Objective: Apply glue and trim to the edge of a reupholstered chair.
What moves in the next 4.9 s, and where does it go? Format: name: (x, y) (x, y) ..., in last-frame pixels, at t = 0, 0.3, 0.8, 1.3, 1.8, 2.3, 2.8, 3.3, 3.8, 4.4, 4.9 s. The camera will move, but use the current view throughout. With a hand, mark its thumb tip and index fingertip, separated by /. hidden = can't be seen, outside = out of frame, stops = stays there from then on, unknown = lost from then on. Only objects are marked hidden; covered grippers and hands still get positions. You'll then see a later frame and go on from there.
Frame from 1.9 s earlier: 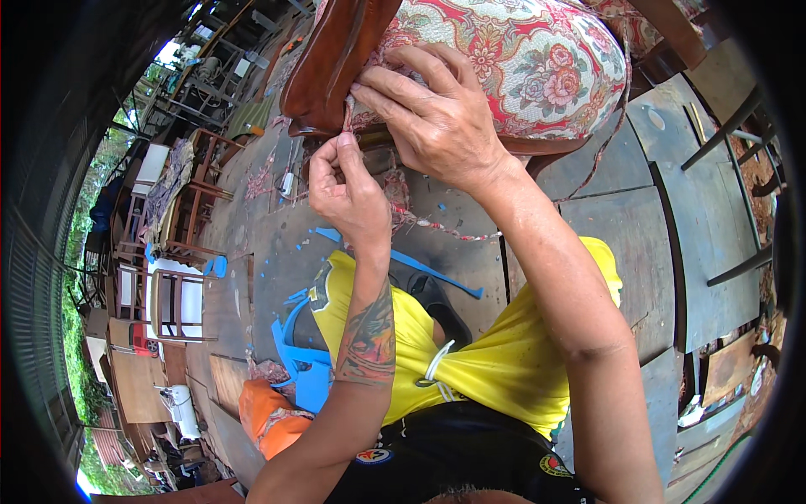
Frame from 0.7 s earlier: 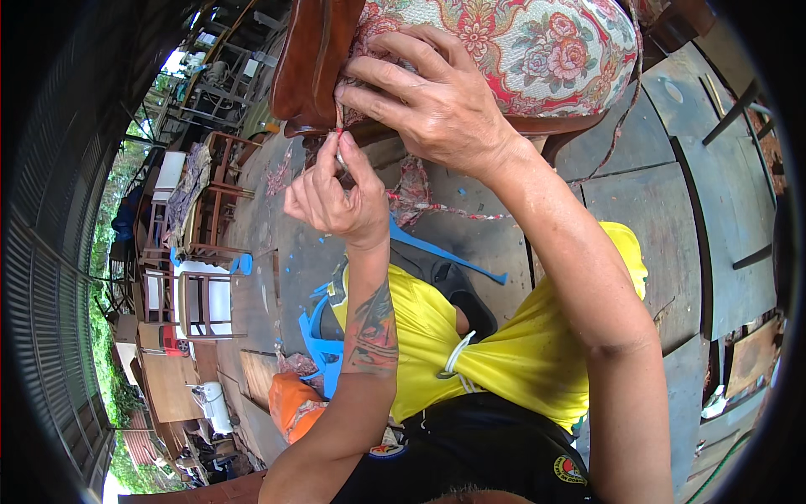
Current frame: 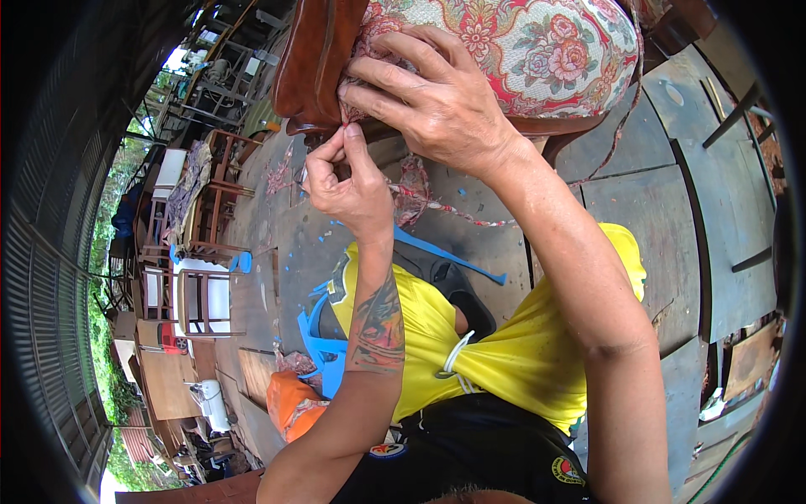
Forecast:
right hand: (386, 112)/(362, 89) (385, 114)/(362, 90) (382, 119)/(365, 90) (373, 118)/(359, 91) (379, 118)/(364, 91) (380, 111)/(366, 80) (391, 91)/(366, 63) (390, 93)/(366, 63) (389, 92)/(379, 61) stops

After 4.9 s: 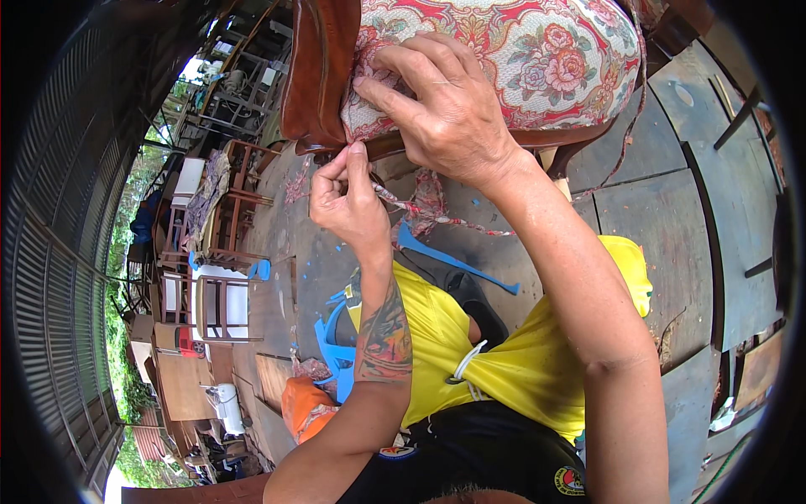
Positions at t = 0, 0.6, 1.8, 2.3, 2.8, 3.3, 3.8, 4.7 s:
floral fabric trim cord: (423, 213) (424, 213) (425, 215) (378, 121) (360, 99) (442, 200) (435, 187) (423, 168)
yellow hot glue gun: hidden hidden hidden hidden hidden hidden (368, 347) (350, 341)
left hand: (355, 146)/(352, 149) (355, 146)/(352, 149) (347, 161)/(344, 158) (390, 142)/(364, 123) (384, 137)/(368, 108) (295, 269)/(296, 262) (316, 377)/(323, 378) (368, 345)/(367, 343)

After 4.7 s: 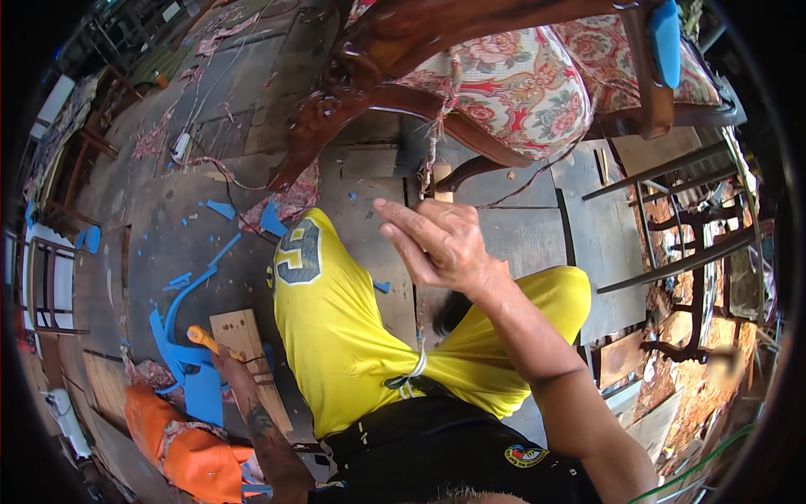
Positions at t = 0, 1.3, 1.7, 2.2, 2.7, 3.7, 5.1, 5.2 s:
floral fabric trim cord: (435, 141) (424, 81) (444, 69) (448, 54) (441, 64) (439, 77) stops
yellow hot glue gun: (206, 340) (528, 221) (518, 210) (493, 182) (473, 171) (463, 159) stops
left hand: (222, 345)/(218, 343) (410, 117)/(421, 110) (447, 127)/(429, 78) (481, 140)/(441, 76) (429, 154)/(436, 103) (426, 114)/(432, 105) (403, 119)/(438, 109) (402, 119)/(435, 108)
right hand: (394, 229)/(382, 205) (490, 279)/(490, 229) (483, 258)/(479, 222) (465, 229)/(456, 209) (455, 191)/(422, 198) (432, 170)/(414, 187) (433, 170)/(419, 212) (431, 170)/(417, 211)

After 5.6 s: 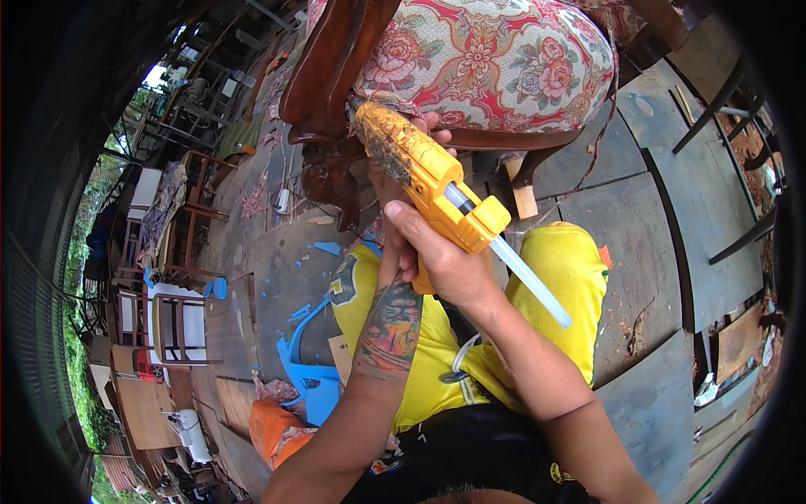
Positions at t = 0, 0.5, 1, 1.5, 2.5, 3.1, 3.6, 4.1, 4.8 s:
left hand: (394, 144)/(418, 124) (403, 142)/(423, 126) (412, 129)/(421, 123) (404, 148)/(420, 123) (399, 178)/(419, 121) (406, 152)/(421, 120) (409, 154)/(421, 115) (405, 138)/(415, 115) (415, 143)/(425, 115)
right hand: (388, 208)/(396, 234) (391, 220)/(391, 214) (393, 213)/(398, 233) (393, 216)/(398, 230) (393, 217)/(399, 238) (396, 219)/(403, 241) (395, 222)/(403, 245) unknown

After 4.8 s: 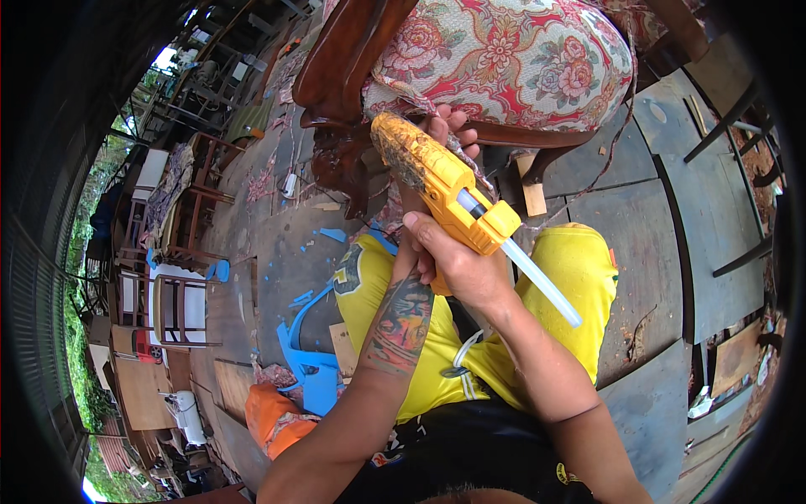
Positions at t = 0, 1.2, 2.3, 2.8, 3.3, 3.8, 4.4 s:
floral fabric trim cord: (424, 106) (425, 110) (448, 169) (448, 169) (431, 134) (421, 172) (369, 117)
yellow hot glue gun: hidden (440, 186) (368, 255) (227, 340) (342, 337) hidden hidden
left hand: (430, 133)/(441, 105) (431, 123)/(441, 111) (340, 284)/(369, 240) (206, 356)/(217, 321) (357, 335)/(343, 353) (352, 339)/(344, 349) (362, 130)/(368, 117)

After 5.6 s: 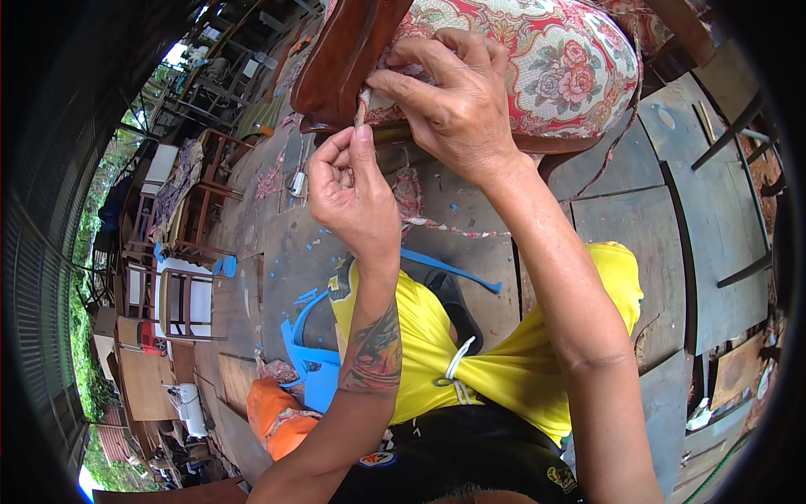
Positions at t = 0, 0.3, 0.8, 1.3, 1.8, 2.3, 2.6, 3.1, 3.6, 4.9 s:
right hand: (400, 94)/(385, 84) (390, 96)/(385, 85) (381, 94)/(381, 79) (376, 93)/(385, 85) (380, 98)/(383, 91) (384, 101)/(377, 89) stops

